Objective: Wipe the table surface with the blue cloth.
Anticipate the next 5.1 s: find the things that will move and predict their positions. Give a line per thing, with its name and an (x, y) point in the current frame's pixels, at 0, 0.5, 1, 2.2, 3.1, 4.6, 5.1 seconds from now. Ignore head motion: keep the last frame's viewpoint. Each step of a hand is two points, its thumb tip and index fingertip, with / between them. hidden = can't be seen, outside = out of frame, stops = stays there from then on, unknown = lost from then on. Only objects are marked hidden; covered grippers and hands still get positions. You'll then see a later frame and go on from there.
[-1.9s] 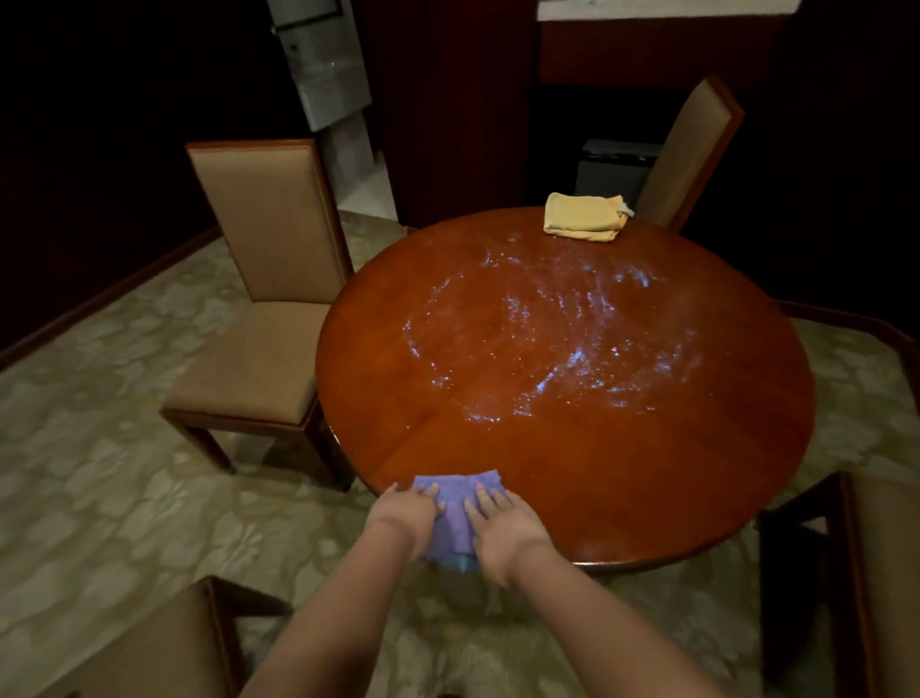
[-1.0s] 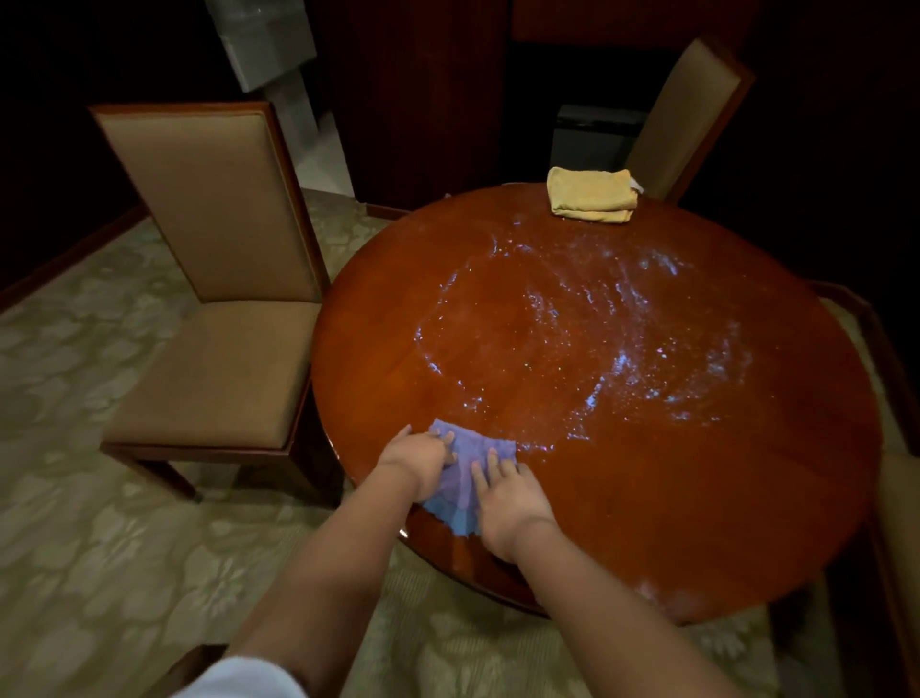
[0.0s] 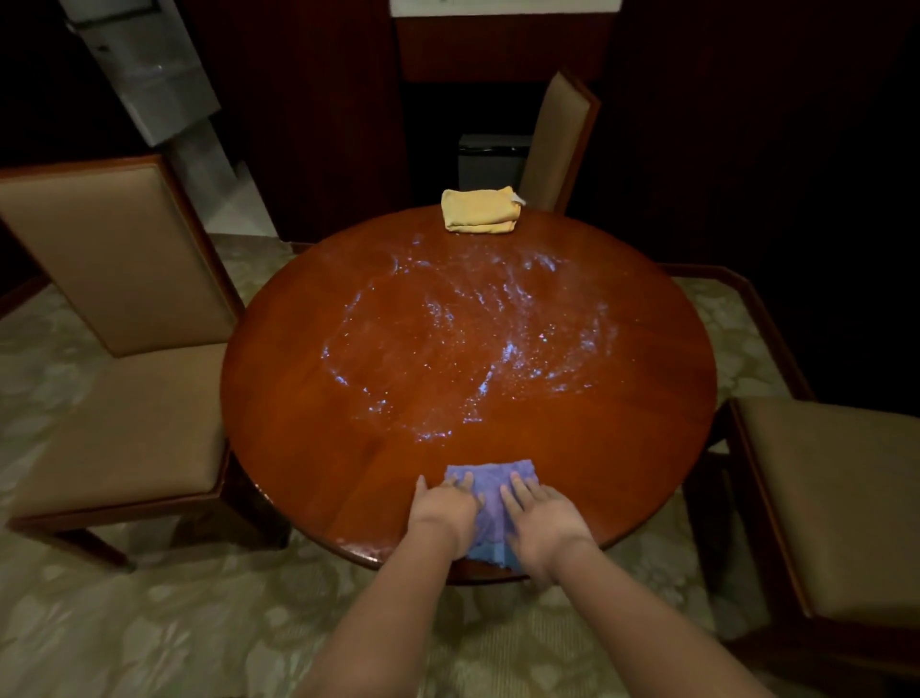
blue-purple cleaning cloth: (490, 511) (493, 469) (523, 516) (638, 462) (647, 443) (488, 532) (572, 512)
left hand: (468, 519)/(480, 489) (477, 489)/(479, 467) (493, 524)/(519, 492) (624, 470)/(633, 442) (634, 452)/(643, 429) (478, 525)/(451, 525) (548, 506)/(560, 489)
right hand: (502, 521)/(500, 475) (503, 492)/(503, 445) (530, 537)/(545, 492) (654, 479)/(661, 440) (648, 465)/(669, 431) (514, 551)/(508, 556) (605, 519)/(599, 519)

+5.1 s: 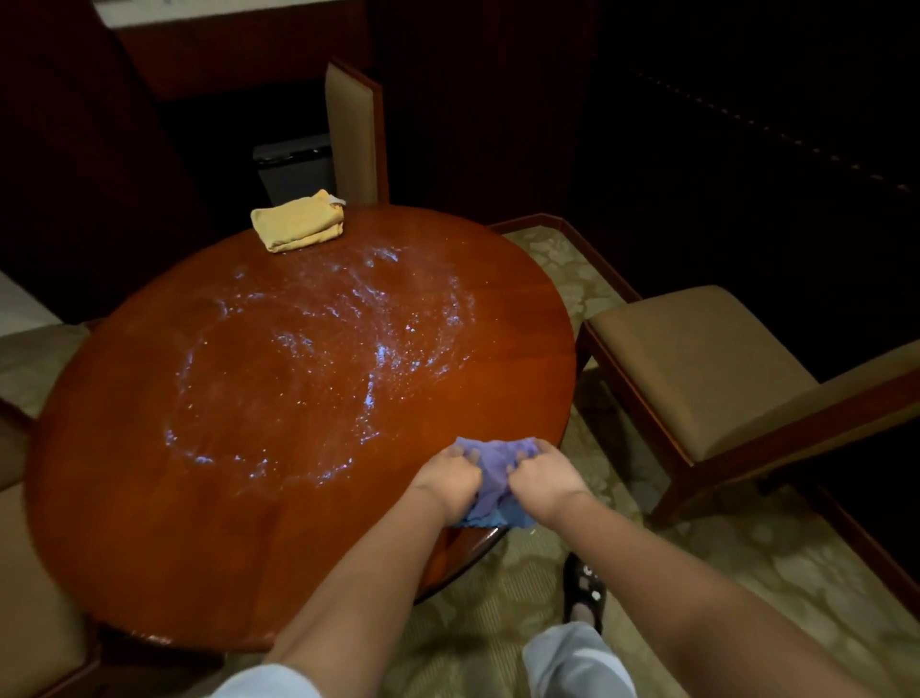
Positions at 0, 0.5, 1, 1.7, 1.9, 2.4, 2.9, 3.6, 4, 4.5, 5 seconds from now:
blue-purple cleaning cloth: (493, 479) (534, 403) (539, 344) (542, 329) (548, 342) (535, 318) (505, 281) (520, 281) (491, 269) (480, 243) (471, 236)
left hand: (470, 485)/(476, 464) (523, 410)/(512, 402) (522, 344)/(520, 348) (529, 342)/(526, 342) (535, 361)/(533, 357) (525, 331)/(522, 325) (515, 285)/(508, 284) (527, 294)/(519, 285) (505, 291)/(495, 271) (500, 258)/(488, 249) (489, 244)/(478, 245)
right hand: (523, 471)/(518, 473) (558, 390)/(546, 380) (554, 330)/(543, 323) (553, 320)/(541, 310) (563, 339)/(550, 322) (546, 308)/(531, 294) (515, 282)/(487, 273) (532, 276)/(510, 265) (494, 262)/(465, 261) (484, 240)/(461, 237) (476, 230)/(454, 232)

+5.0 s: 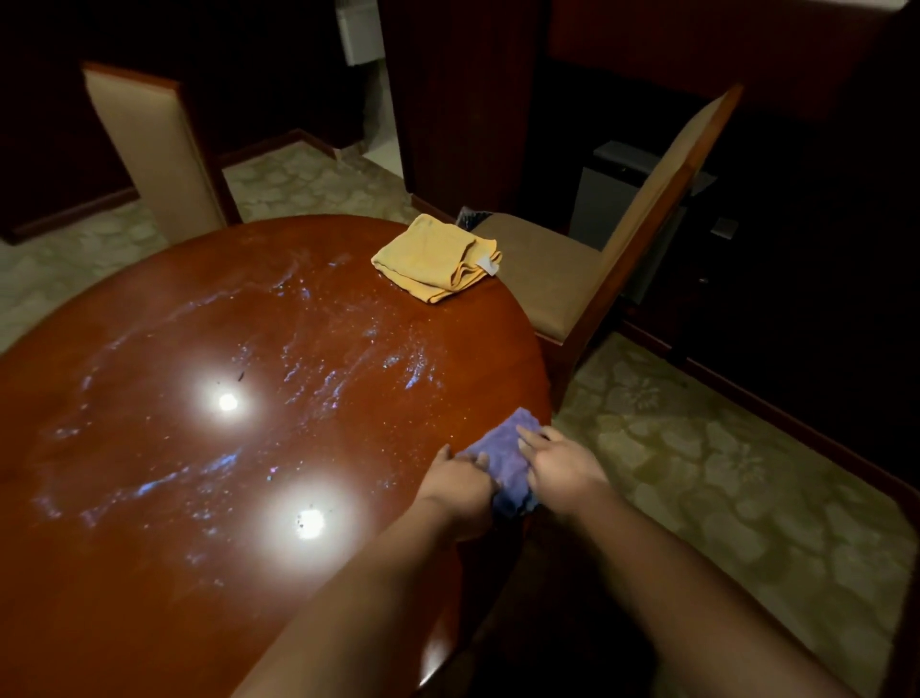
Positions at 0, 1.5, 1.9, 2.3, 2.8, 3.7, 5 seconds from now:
blue-purple cleaning cloth: (506, 461) (404, 558) (388, 591) (376, 562) (367, 529) (464, 468) (490, 347)
left hand: (488, 502)/(499, 481) (409, 636)/(414, 580) (354, 641)/(369, 593) (352, 589)/(354, 561) (355, 552)/(342, 498) (452, 485)/(453, 437) (488, 362)/(477, 329)
right hand: (526, 461)/(513, 429) (425, 540)/(394, 500) (412, 578)/(391, 528) (401, 596)/(416, 568) (367, 539)/(381, 490) (476, 480)/(487, 473) (500, 347)/(489, 319)

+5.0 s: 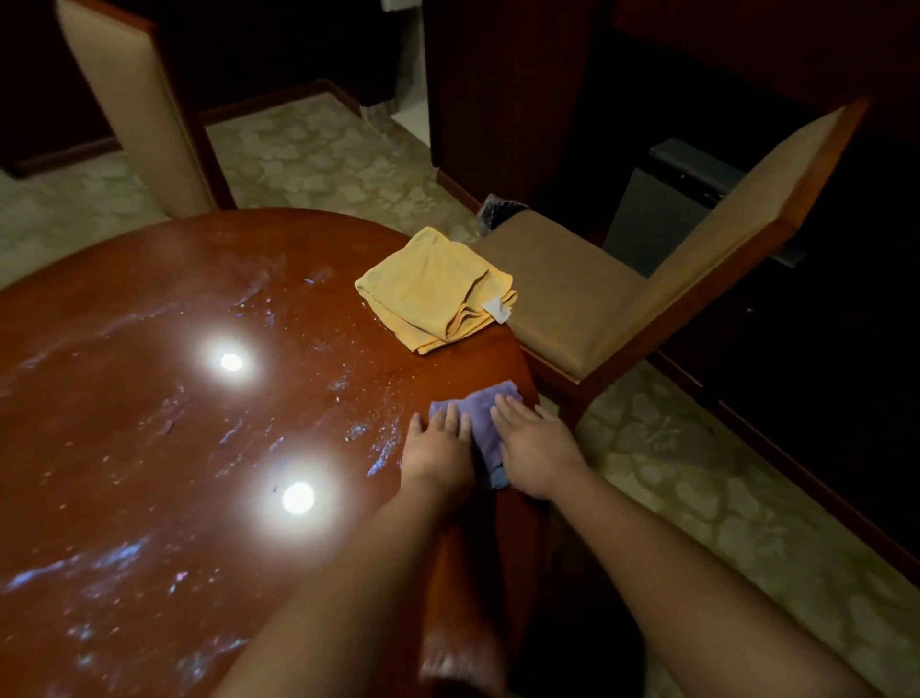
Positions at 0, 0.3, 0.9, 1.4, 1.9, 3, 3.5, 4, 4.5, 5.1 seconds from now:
blue-purple cleaning cloth: (483, 430) (482, 411) (444, 404) (437, 419) (414, 414) (412, 477) (399, 502) (383, 570) (295, 525) (333, 613)
left hand: (477, 453)/(469, 401) (483, 434)/(466, 392) (459, 434)/(441, 406) (453, 451)/(434, 418) (441, 429)/(402, 407) (418, 482)/(383, 474) (387, 498)/(370, 500) (377, 602)/(359, 582) (275, 546)/(270, 526) (320, 643)/(296, 605)
right hand: (495, 433)/(488, 389) (486, 418)/(476, 371) (447, 381)/(417, 357) (441, 400)/(421, 379) (413, 404)/(386, 380) (421, 474)/(397, 450) (412, 493)/(405, 488) (399, 566)/(374, 536) (308, 536)/(316, 517) (359, 615)/(350, 583)

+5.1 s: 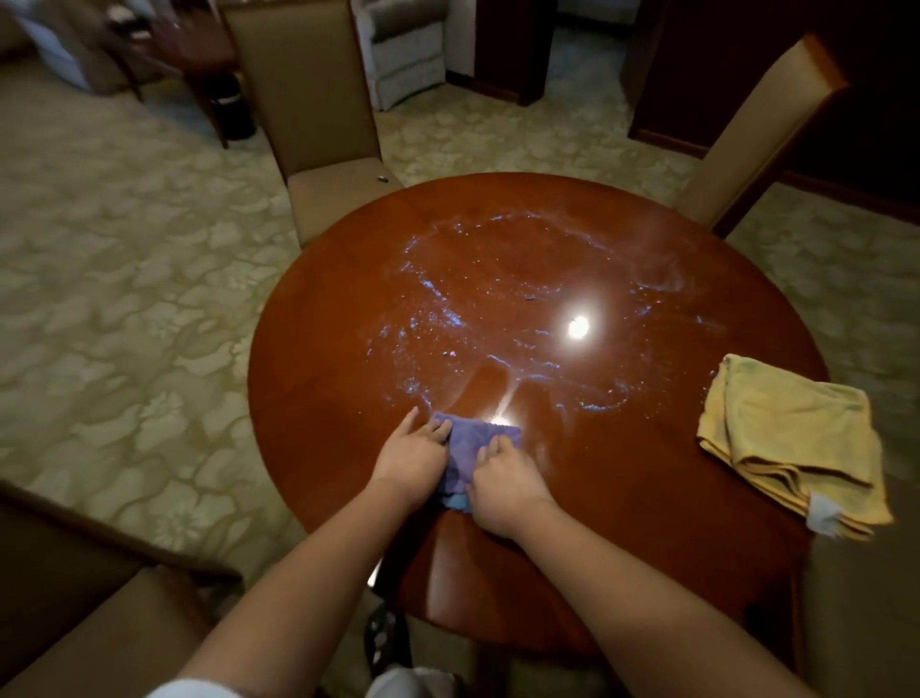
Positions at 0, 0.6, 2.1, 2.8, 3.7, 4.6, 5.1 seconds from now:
blue-purple cleaning cloth: (461, 458) (417, 418) (376, 398) (401, 331) (376, 391) (412, 384) (448, 431)
left hand: (443, 455)/(459, 430) (399, 412)/(414, 390) (356, 387)/(375, 378) (383, 321)/(409, 303) (354, 391)/(376, 377) (390, 378)/(409, 368) (425, 426)/(442, 402)
right hand: (467, 476)/(483, 464) (427, 437)/(437, 432) (389, 415)/(398, 406) (399, 343)/(410, 340) (384, 403)/(396, 364) (423, 401)/(434, 365) (450, 432)/(465, 409)

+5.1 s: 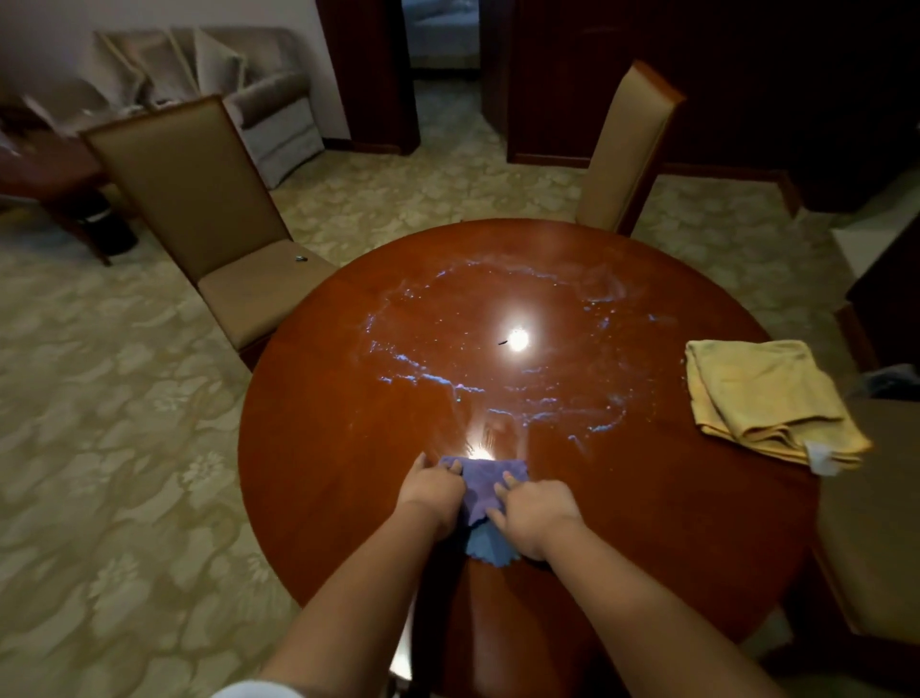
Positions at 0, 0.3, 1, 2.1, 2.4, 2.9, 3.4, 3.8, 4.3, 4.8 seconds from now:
blue-purple cleaning cloth: (482, 501) (487, 456) (477, 430) (453, 401) (438, 441) (393, 421) (408, 378) (414, 432) (481, 479) (501, 401)
left hand: (457, 504)/(462, 472) (465, 457)/(471, 439) (454, 437)/(459, 415) (431, 402)/(439, 384) (418, 446)/(426, 422) (369, 414)/(384, 389) (388, 373)/(404, 341) (394, 437)/(403, 402) (459, 481)/(469, 442) (482, 410)/(493, 388)
right hand: (489, 502)/(490, 472) (492, 449)/(500, 430) (491, 434)/(490, 406) (467, 409)/(464, 377) (459, 457)/(449, 414) (411, 434)/(407, 394) (418, 392)/(424, 359) (421, 445)/(428, 406) (495, 486)/(498, 448) (506, 400)/(520, 382)

